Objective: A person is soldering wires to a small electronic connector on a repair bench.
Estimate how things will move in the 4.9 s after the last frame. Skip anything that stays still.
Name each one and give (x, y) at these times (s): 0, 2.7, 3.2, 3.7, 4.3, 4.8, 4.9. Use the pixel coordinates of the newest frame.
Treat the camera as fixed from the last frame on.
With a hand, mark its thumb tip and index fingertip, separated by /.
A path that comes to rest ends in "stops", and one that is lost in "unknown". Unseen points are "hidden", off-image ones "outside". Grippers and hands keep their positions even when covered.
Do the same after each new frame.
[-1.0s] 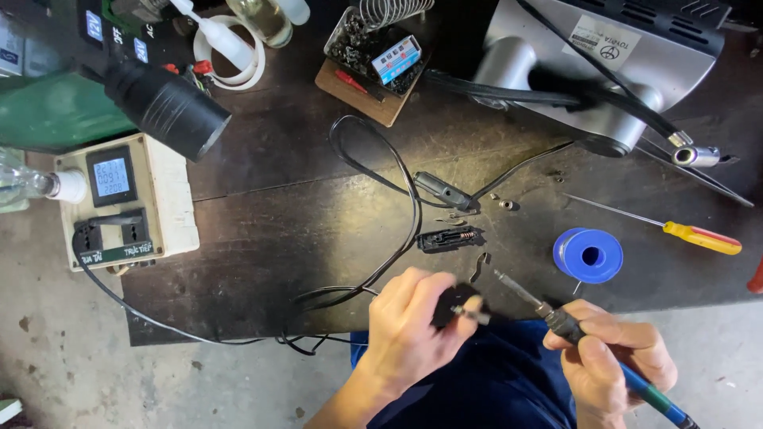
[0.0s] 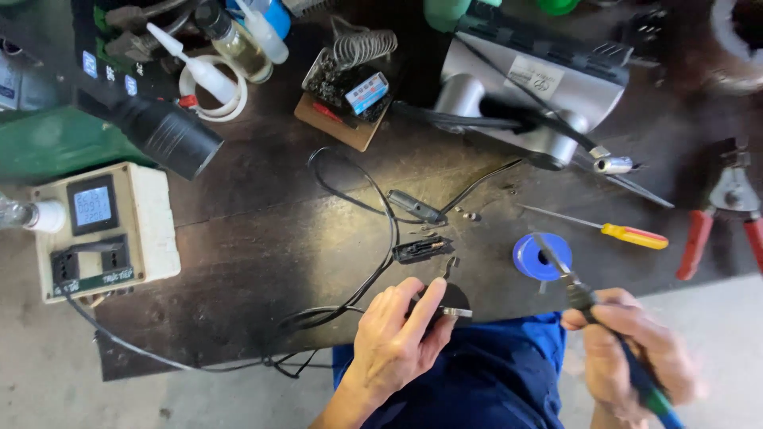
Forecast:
blue soldering iron: (610, 336) (311, 81) stops
small metal blade terminal: hidden hidden hidden hidden (414, 346) (425, 343) (432, 343)
black cable with metal terminal: (376, 276) (376, 292) (373, 279) (371, 272) (366, 279) stops

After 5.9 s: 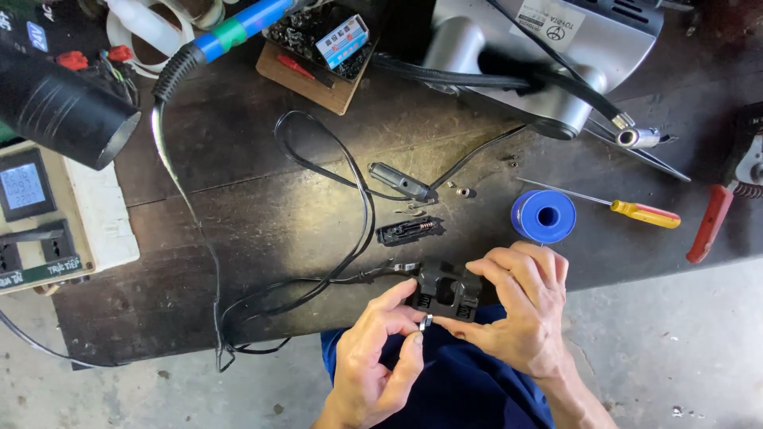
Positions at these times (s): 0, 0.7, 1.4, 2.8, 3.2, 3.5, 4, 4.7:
black plastic connector block: (449, 291) (452, 285) (452, 285) (464, 284) (466, 287) stops
small metal blade terminal: (426, 323) (459, 324) (504, 331) (493, 288) (495, 287) (489, 291) (482, 292) (479, 292)
left hand: (413, 334)/(414, 334) (453, 339)/(453, 321) (482, 343)/(490, 325) (471, 304)/(467, 261) (487, 309)/(475, 255) (477, 311)/(479, 258) stops
right hand: (431, 310)/(474, 266) (471, 333)/(500, 293) (499, 345)/(495, 335) (508, 294)/(497, 307) (513, 293)/(497, 302) (504, 293)/(495, 309) (496, 294)/(491, 308) (495, 296)/(495, 310)

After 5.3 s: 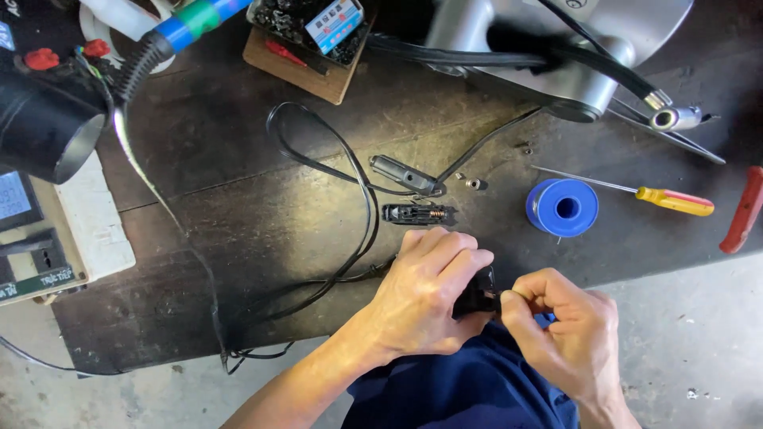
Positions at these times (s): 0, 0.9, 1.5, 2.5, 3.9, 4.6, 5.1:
blue soldering iron: (209, 14) (209, 14) (209, 14) (594, 278) (646, 326) (588, 308) (501, 334)
black plastic connector block: (476, 293) (458, 273) (446, 260) (446, 260) (437, 241) (413, 225) (413, 225)
small metal blade terminal: (490, 296) (484, 282) (484, 282) (484, 282) (441, 273) (411, 273) (411, 273)
black cable with metal terminal: (352, 261) (352, 261) (352, 261) (352, 261) (352, 261) (324, 282) (337, 284)
left hand: (482, 307)/(484, 261) (437, 279)/(470, 254) (305, 358)/(301, 355) (287, 357)/(296, 348) (444, 278)/(426, 257) (381, 349)/(377, 345) (388, 357)/(391, 352)
right hand: (511, 296)/(518, 313) (531, 302)/(533, 276) (420, 167)/(418, 123) (618, 286)/(609, 273) (656, 333)/(648, 318) (602, 310)/(576, 299) (453, 378)/(492, 362)

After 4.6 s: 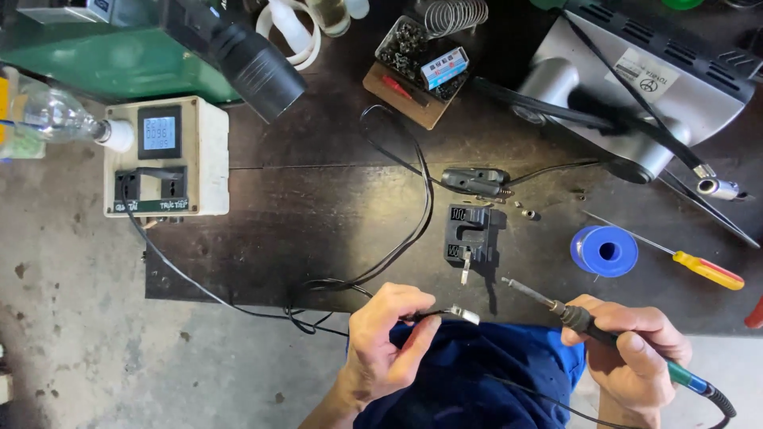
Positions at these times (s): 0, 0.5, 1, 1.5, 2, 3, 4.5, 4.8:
blue soldering iron: (614, 337) (538, 328) (503, 306) (570, 292) (609, 324) (605, 325) (530, 310) (531, 309)
small metal blade terminal: (466, 268) (466, 268) (466, 268) (466, 268) (466, 268) (458, 259) (447, 254) (447, 254)
left hand: (433, 318)/(433, 312) (435, 329)/(439, 324) (432, 326)/(434, 328) (424, 291)/(431, 296) (432, 291)/(433, 280) (481, 260)/(455, 236) (404, 266)/(408, 264) (405, 265)/(408, 262)
right hand: (627, 340)/(605, 327) (489, 357)/(529, 343) (459, 311)/(474, 303) (541, 309)/(557, 298) (614, 328)/(606, 313) (611, 331)/(600, 309) (520, 307)/(523, 296) (523, 304)/(523, 292)

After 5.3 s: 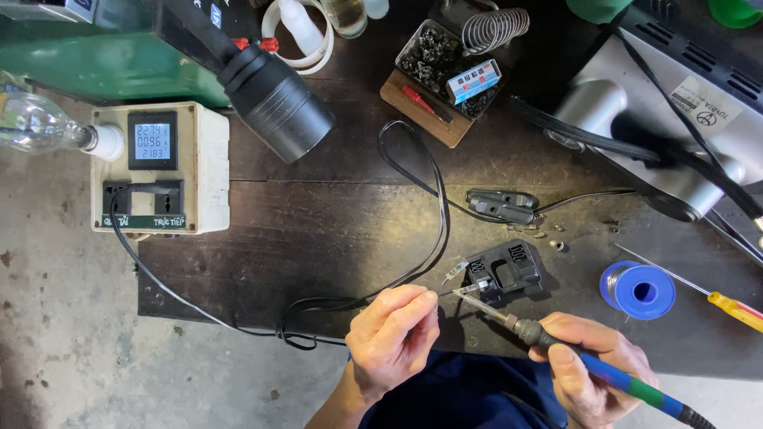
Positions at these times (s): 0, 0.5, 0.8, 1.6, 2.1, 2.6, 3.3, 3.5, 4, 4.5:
blue soldering iron: (566, 353) (567, 352) (566, 354) (571, 374) (570, 372) (562, 367) (562, 367) (566, 361) (559, 367) (603, 392)
right hand: (558, 345)/(557, 326) (558, 346)/(556, 329) (553, 347)/(549, 334) (563, 367)/(559, 351) (561, 365)/(559, 349) (552, 360)/(548, 341) (555, 359)/(548, 343) (563, 355)/(556, 338) (547, 359)/(543, 343) (604, 396)/(591, 370)

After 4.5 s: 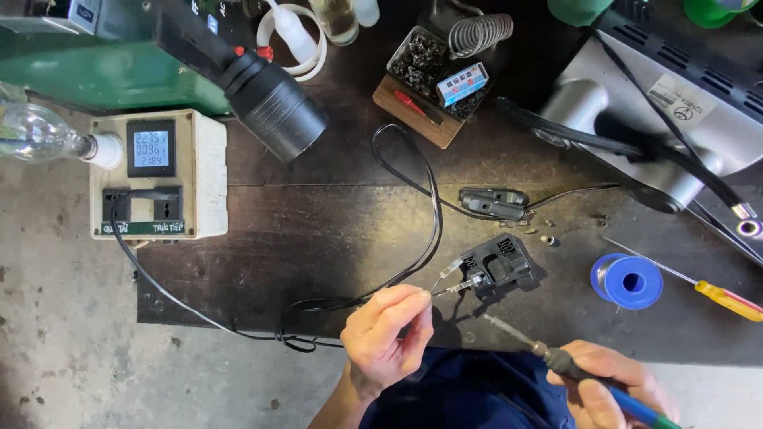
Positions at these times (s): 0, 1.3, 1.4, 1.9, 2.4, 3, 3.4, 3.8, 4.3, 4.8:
blue soldering iron: (590, 380) (559, 348) stops
right hand: (591, 384)/(579, 360) (545, 339)/(546, 332) (544, 339)/(546, 335) (541, 339)/(542, 324) (540, 340)/(539, 328) (539, 344)/(539, 331) (542, 346)/(540, 332) (548, 346)/(544, 333) (542, 340)/(543, 331) (542, 341)/(541, 330)

